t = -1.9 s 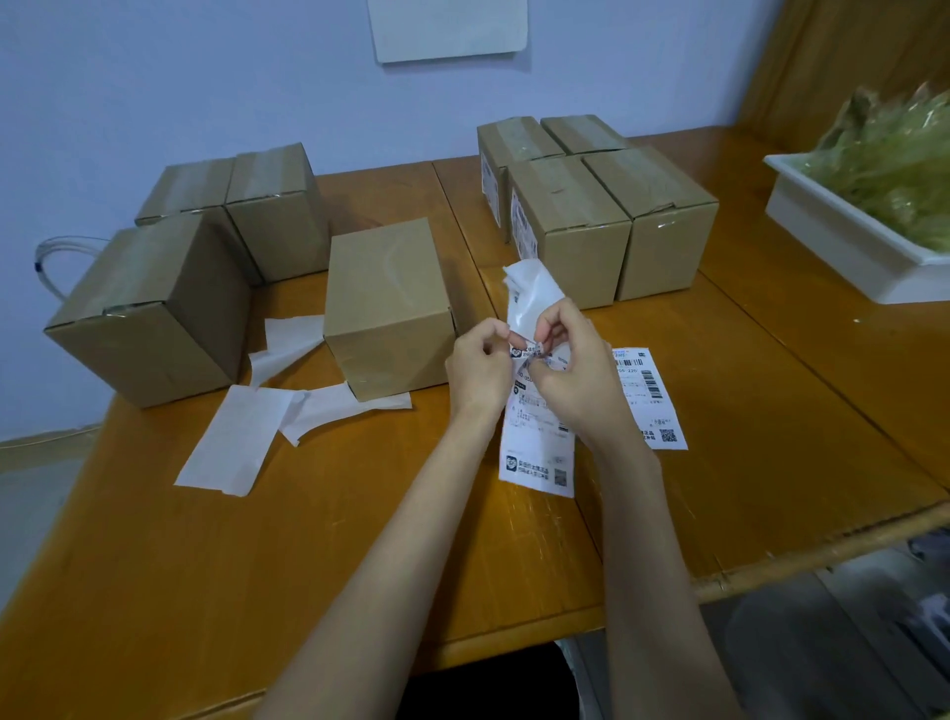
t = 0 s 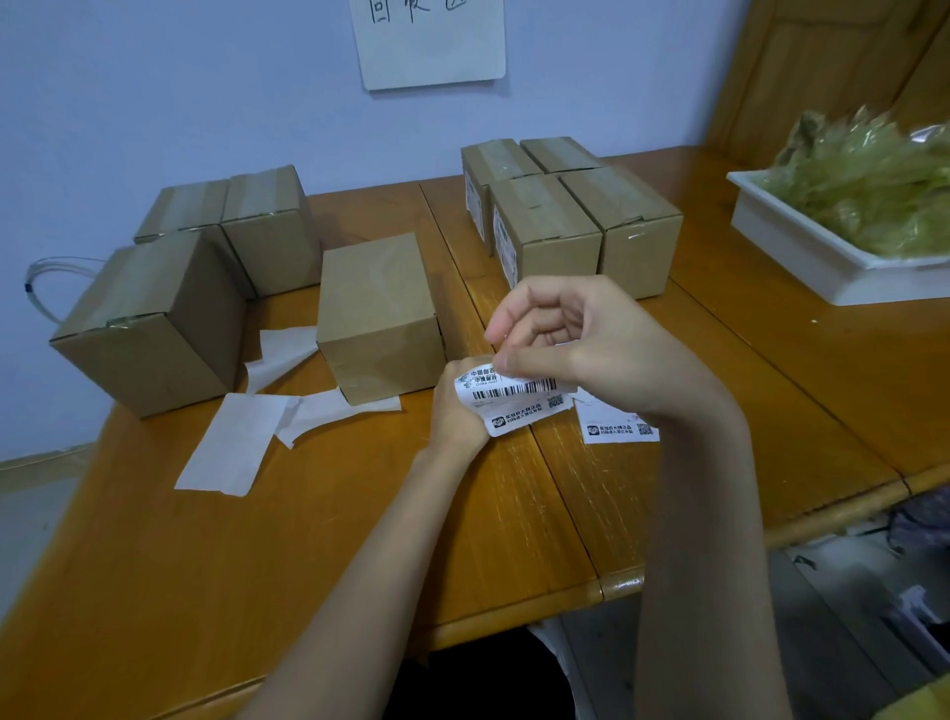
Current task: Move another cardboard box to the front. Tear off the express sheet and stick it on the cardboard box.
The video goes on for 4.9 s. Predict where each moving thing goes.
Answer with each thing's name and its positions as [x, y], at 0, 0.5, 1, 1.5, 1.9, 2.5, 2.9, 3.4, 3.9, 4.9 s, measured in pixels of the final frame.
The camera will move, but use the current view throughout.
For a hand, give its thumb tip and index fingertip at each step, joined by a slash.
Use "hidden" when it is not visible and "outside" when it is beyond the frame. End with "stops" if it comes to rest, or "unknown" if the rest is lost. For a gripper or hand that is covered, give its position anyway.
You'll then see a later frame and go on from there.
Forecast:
printed express sheet: [514, 396] [503, 468] [466, 366] [401, 316] [382, 308] [367, 310] [356, 291] [365, 269] [368, 268] [375, 269]
right hand: [491, 363]/[486, 343] [478, 353]/[476, 327] [462, 274]/[464, 261] [381, 232]/[370, 226] [352, 228]/[358, 187] [337, 224]/[352, 203] [354, 230]/[371, 207] [388, 234]/[404, 201] [398, 249]/[407, 230] [409, 273]/[404, 220]

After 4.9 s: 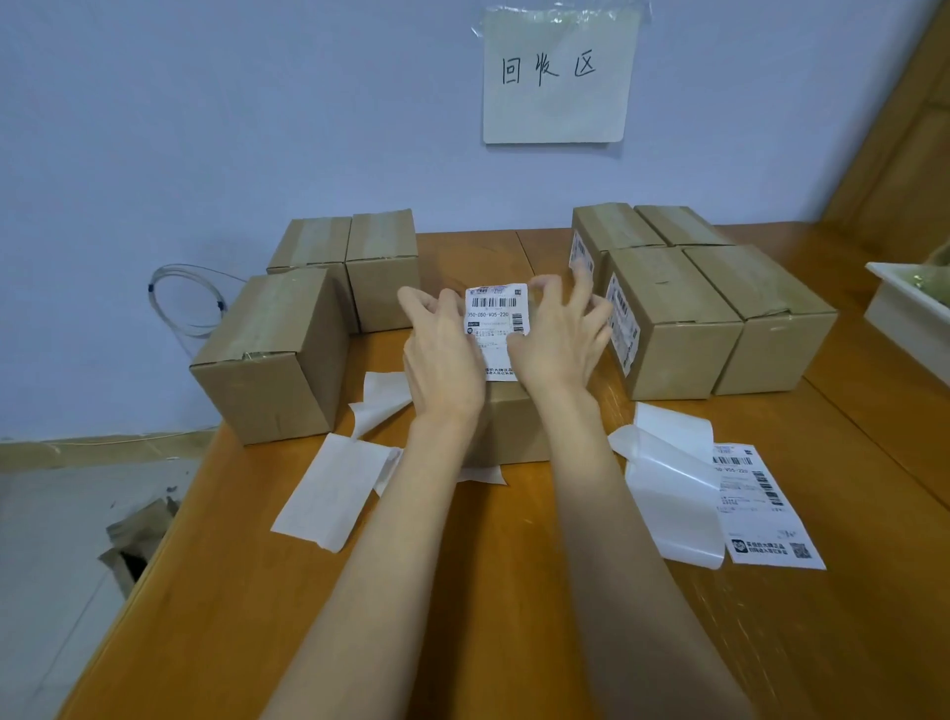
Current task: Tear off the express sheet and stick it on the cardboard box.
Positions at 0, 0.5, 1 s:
left hand: [467, 324]/[459, 316] [487, 328]/[499, 315] [489, 332]/[483, 313]
right hand: [528, 338]/[533, 285] [506, 331]/[487, 310] [500, 318]/[526, 296]

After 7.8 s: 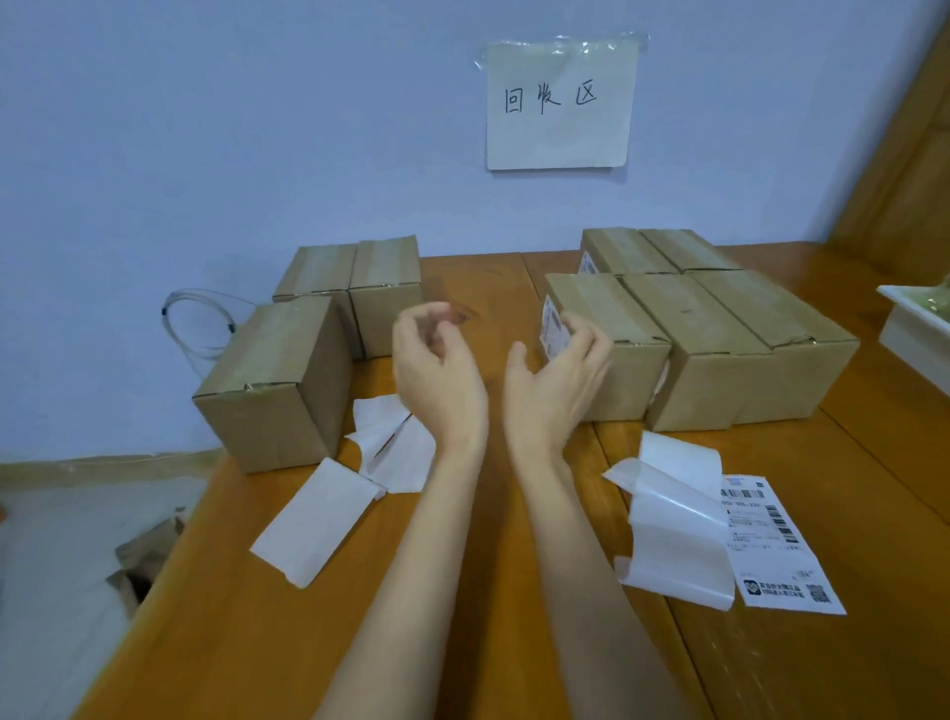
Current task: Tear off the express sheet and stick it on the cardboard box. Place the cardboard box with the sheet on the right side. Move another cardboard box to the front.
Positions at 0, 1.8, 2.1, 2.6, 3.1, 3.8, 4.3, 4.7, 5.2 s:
brown cardboard box: [276, 383] [373, 438] [385, 443] stops
strip of express sheets on backing paper: [677, 520] [677, 520] [677, 520] [667, 531] [610, 522] [613, 520] [580, 519] [581, 546] [636, 514]
left hand: [442, 325]/[448, 309] [474, 444]/[459, 407] [620, 431]/[599, 432] [662, 504]/[630, 455] [552, 476]/[574, 468] [589, 457]/[546, 441] [550, 445]/[569, 425] [600, 425]/[562, 389] [583, 408]/[577, 429]
right hand: [524, 343]/[569, 315] [483, 423]/[473, 444] [648, 415]/[635, 407] [701, 485]/[718, 457] [656, 471]/[646, 431] [641, 461]/[660, 419] [614, 464]/[607, 463] [620, 457]/[624, 471] [601, 422]/[609, 440]

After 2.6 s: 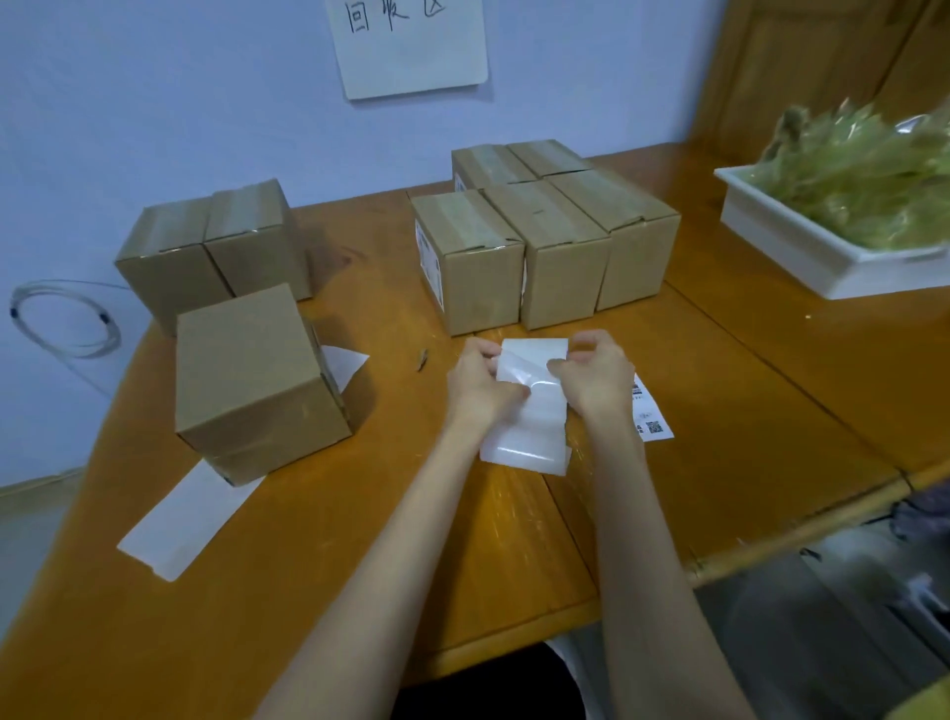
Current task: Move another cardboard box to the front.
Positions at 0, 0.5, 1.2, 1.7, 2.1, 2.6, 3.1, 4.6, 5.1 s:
strip of express sheets on backing paper: [530, 405] [470, 403] [474, 399] [443, 403] [447, 425] [482, 385] [470, 384] [486, 358] [470, 384]
printed express sheet: hidden hidden hidden [464, 363] [452, 358] [466, 353] [457, 370] [501, 246] [452, 235]
left hand: [528, 385]/[499, 351] [427, 381]/[443, 369] [453, 355]/[421, 353] [414, 351]/[434, 332] [454, 323]/[420, 299] [440, 312]/[437, 332] [436, 321]/[435, 342] [410, 345]/[368, 332] [422, 258]/[418, 265]
right hand: [560, 363]/[574, 337] [516, 356]/[501, 323] [503, 351]/[509, 309] [478, 358]/[473, 358] [485, 352]/[489, 362] [454, 320]/[465, 336] [445, 331]/[450, 337] [538, 254]/[542, 254] [462, 239]/[466, 236]

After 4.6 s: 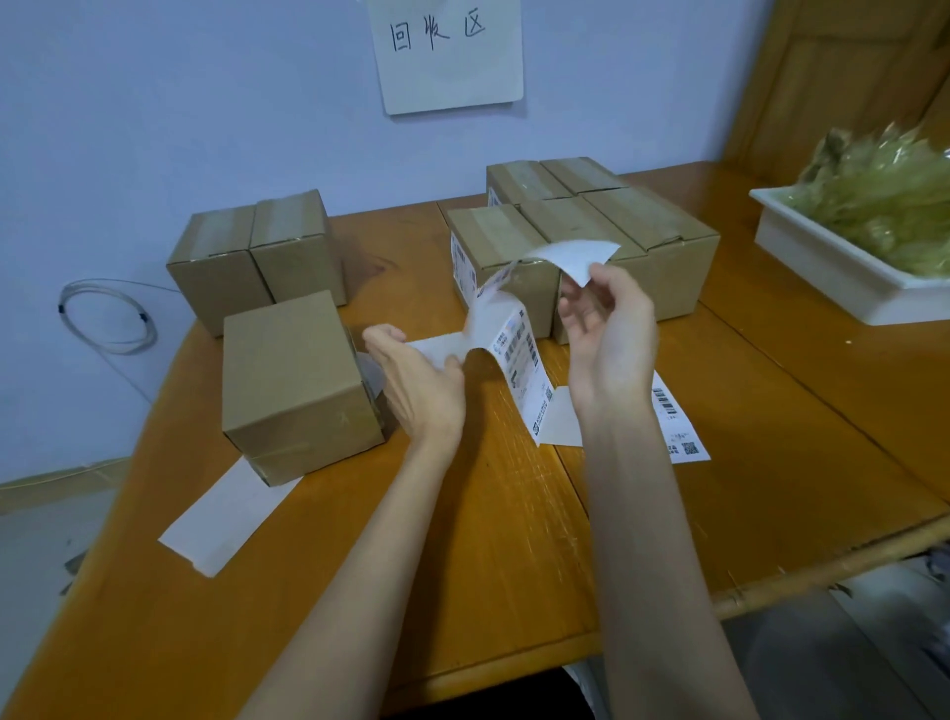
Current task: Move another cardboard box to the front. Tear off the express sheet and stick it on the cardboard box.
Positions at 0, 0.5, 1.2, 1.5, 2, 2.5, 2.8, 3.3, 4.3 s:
strip of express sheets on backing paper: [520, 371] [490, 398] stops
printed express sheet: [546, 263] [499, 251] [479, 305] [475, 339] [300, 288] [281, 337] [287, 348] stops
left hand: [446, 356]/[408, 342] [469, 272]/[464, 279] [443, 311]/[445, 325] [435, 333]/[432, 339] [260, 320]/[266, 295] [240, 358]/[246, 331] [238, 360]/[244, 339] [242, 357]/[237, 342] [272, 350]/[267, 321]
right hand: [582, 272]/[587, 272] [509, 255]/[512, 253] [527, 299]/[530, 280] [504, 325]/[516, 319] [344, 295]/[341, 285] [319, 325]/[311, 320] [328, 330]/[314, 331] [325, 332]/[323, 312] [293, 342]/[301, 306]

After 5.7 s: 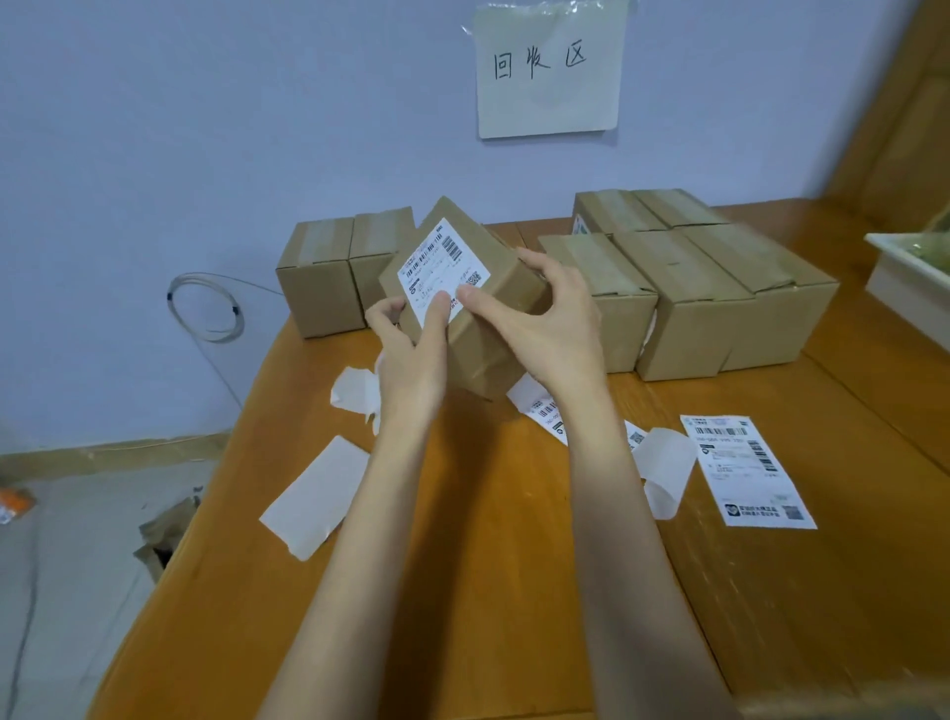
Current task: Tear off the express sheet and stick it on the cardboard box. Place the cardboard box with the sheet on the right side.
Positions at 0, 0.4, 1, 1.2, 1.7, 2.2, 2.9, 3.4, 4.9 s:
brown cardboard box: [468, 297] [583, 299] [644, 350] [647, 368] [628, 334] [608, 292] [601, 290] [591, 306] [591, 306]
brown cardboard box: [382, 249] [382, 249] [382, 249] [382, 249] [382, 249] [382, 249] [382, 249] [382, 249] [407, 228]
printed express sheet: [442, 272] [541, 295] [596, 367] [599, 382] [580, 342] [562, 297] [556, 298] [549, 314] [549, 314]
left hand: [440, 293]/[409, 302] [542, 301]/[533, 323] [582, 382]/[566, 391] [598, 395]/[581, 401] [574, 366]/[586, 370] [554, 318]/[571, 328] [549, 285]/[569, 300] [454, 320]/[464, 324] [436, 275]/[443, 236]
right hand: [460, 282]/[510, 244] [562, 318]/[611, 253] [612, 392]/[683, 367] [612, 403]/[672, 377] [602, 372]/[631, 326] [570, 319]/[596, 279] [558, 315]/[593, 277] [459, 328]/[450, 323] [476, 258]/[473, 273]

